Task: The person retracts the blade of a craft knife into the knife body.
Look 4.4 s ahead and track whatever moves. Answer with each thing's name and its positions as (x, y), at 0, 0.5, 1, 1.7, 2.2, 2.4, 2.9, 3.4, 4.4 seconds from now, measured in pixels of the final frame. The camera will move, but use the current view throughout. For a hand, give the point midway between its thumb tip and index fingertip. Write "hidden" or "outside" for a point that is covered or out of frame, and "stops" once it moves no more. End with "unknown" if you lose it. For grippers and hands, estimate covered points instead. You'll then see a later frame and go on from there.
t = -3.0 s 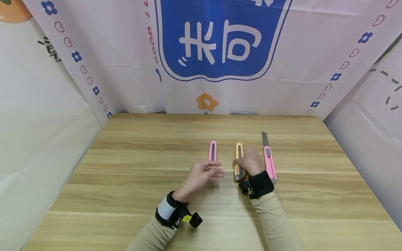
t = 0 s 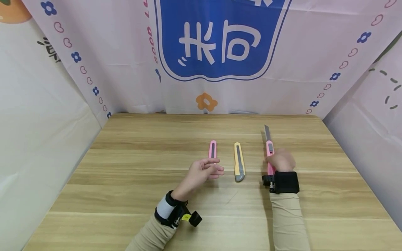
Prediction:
pink craft knife: (271, 158) (269, 144) (245, 142) (228, 147) (232, 151) stops
left hand: (213, 163) (213, 163) (218, 164) (221, 166) (222, 171) stops
right hand: (264, 161) (262, 144) (238, 142) (220, 146) (227, 134) (229, 135) (229, 135) (226, 135) (225, 136)

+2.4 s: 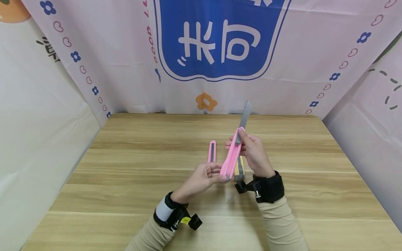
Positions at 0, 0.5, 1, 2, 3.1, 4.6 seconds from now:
right hand: (229, 135) (228, 135) (225, 135) (224, 136) (221, 138) (219, 136)

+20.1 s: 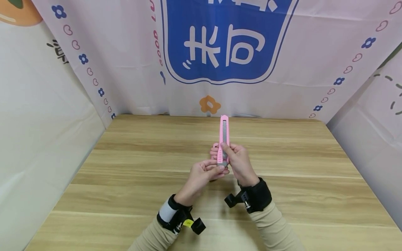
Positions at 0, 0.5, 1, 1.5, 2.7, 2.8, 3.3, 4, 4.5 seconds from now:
pink craft knife: (224, 142) (224, 142) (224, 143) (223, 142) (223, 142) (223, 141) (226, 141) (232, 141) (254, 143)
right hand: (212, 144) (213, 144) (212, 145) (212, 145) (213, 143) (213, 142) (217, 145) (224, 146) (245, 147)

